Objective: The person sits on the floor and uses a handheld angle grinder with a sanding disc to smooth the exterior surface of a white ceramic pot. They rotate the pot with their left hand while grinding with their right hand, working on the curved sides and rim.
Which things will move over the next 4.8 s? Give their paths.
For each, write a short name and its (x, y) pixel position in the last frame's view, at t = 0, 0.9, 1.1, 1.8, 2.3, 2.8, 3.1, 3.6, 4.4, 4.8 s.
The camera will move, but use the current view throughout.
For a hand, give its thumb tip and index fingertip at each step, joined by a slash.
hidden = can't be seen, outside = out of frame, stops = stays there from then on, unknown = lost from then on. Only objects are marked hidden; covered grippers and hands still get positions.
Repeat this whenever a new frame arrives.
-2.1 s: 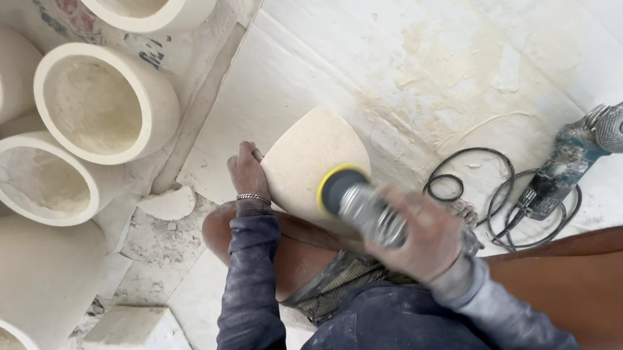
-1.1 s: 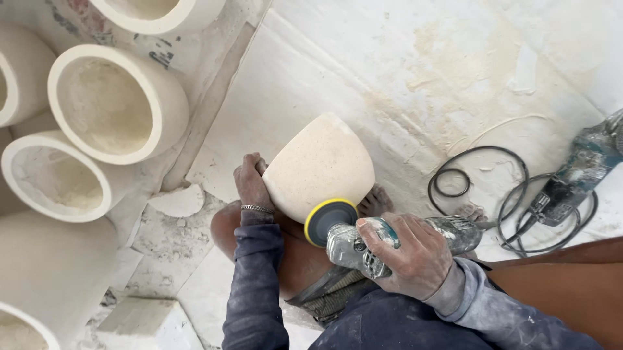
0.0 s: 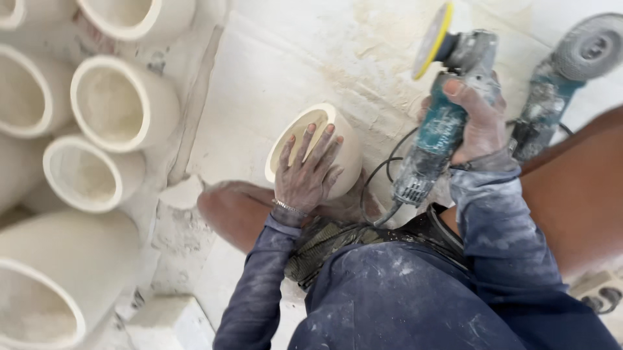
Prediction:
small white ceramic pot: (317, 149) (308, 150) (320, 152) (294, 161) (296, 155) (299, 159) (295, 156) (293, 159) stops
angle grinder with yellow sanding disc: (448, 112) (458, 119) (451, 117) (377, 132) (349, 181) (363, 143) (343, 191) (356, 133) (333, 185) (359, 123)
left hand: (344, 167)/(343, 137) (355, 197)/(361, 186) (334, 138)/(309, 137) (232, 159)/(255, 179) (244, 149)/(266, 160) (247, 152)/(267, 165) (244, 154)/(263, 167) (244, 156)/(261, 169) stops
right hand: (444, 87)/(455, 68) (463, 85)/(478, 79) (460, 77)/(458, 74) (354, 143)/(375, 100) (339, 193)/(342, 155) (343, 158)/(354, 112) (333, 207)/(326, 167) (332, 159)/(344, 106) (319, 208)/(321, 161) (333, 131)/(345, 94)

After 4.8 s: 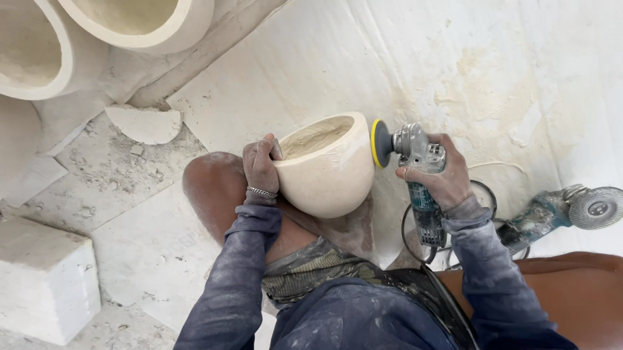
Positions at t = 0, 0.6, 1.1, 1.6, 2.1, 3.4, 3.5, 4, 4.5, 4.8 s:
angle grinder with yellow sanding disc: (421, 175) (422, 180) (381, 215) (367, 233) (419, 184) (420, 176) (384, 201) (422, 164) (384, 199) (420, 154)
right hand: (392, 169)/(419, 137) (385, 187)/(410, 145) (361, 221)/(392, 185) (344, 237)/(365, 197) (389, 192)/(427, 154) (384, 189)/(431, 146) (355, 215)/(395, 167) (389, 169)/(408, 134) (358, 209)/(385, 168) (399, 148)/(411, 121)

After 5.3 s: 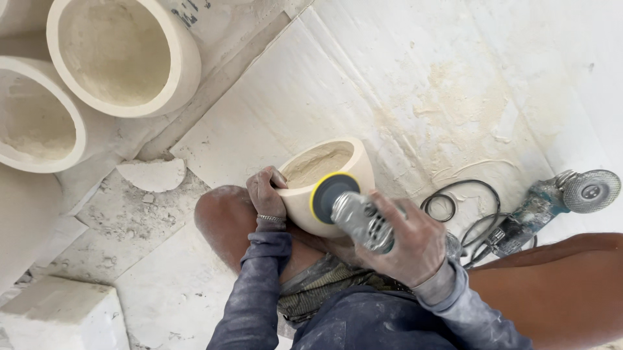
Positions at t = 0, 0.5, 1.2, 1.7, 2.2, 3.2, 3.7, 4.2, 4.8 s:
small white ceramic pot: (323, 179) (323, 183) (329, 187) (338, 192) (333, 187) (331, 190) (330, 190) (328, 186) (335, 186)
angle grinder with yellow sanding disc: (372, 226) (391, 210) (424, 172) (494, 214) (477, 202) (423, 191) (419, 194) (383, 232) (397, 217)
left hand: (270, 169)/(286, 187) (273, 163)/(291, 181) (273, 161)/(286, 181) (287, 157)/(299, 182) (263, 152)/(290, 176) (269, 151)/(289, 174) (269, 152)/(289, 176) (260, 152)/(285, 172) (274, 151)/(297, 173)
right hand: (349, 243)/(373, 196) (363, 223)/(393, 183) (398, 169)/(409, 141) (499, 189)/(497, 180) (439, 202)/(492, 164) (388, 202)/(419, 159) (379, 209)/(411, 163) (368, 245)/(384, 205) (370, 233)/(402, 188)

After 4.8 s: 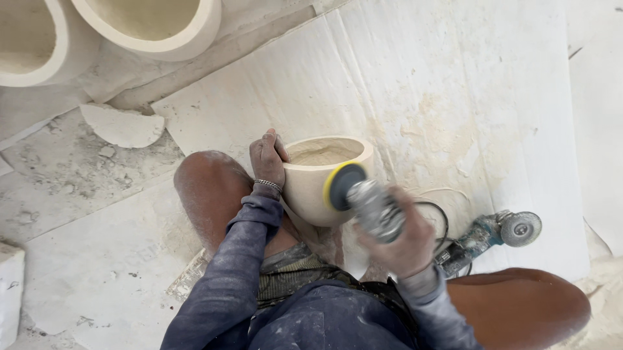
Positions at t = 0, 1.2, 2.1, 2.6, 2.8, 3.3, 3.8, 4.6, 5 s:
small white ceramic pot: (321, 178) (325, 177) (306, 175) (308, 177) (308, 173) (309, 175) (320, 168) (306, 170) (310, 178)
angle grinder with yellow sanding disc: (380, 213) (409, 193) (385, 206) (401, 200) (392, 208) (403, 187) (370, 230) (376, 213) (409, 181)
left hand: (271, 130)/(288, 158) (274, 126)/(282, 155) (257, 129)/(258, 155) (257, 130)/(254, 155) (260, 130)/(258, 155) (258, 130)/(256, 155) (265, 131)/(265, 156) (258, 130)/(256, 155) (258, 135)/(255, 159)
right hand: (352, 225)/(388, 187) (377, 191)/(412, 165) (355, 217)/(389, 182) (375, 206)/(404, 175) (365, 216)/(397, 183) (376, 200)/(404, 161) (338, 240)/(367, 206) (343, 221)/(371, 185) (383, 187)/(403, 155)

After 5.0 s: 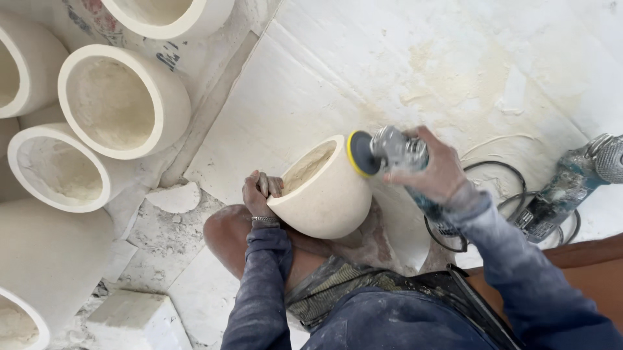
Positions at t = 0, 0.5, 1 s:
angle grinder with yellow sanding disc: (411, 165) (418, 163) (491, 216)
left hand: (258, 172)/(264, 194) (260, 169)/(267, 191) (262, 166)/(273, 186)
right hand: (379, 184)/(397, 137) (392, 168)/(410, 129) (487, 198)/(511, 184)

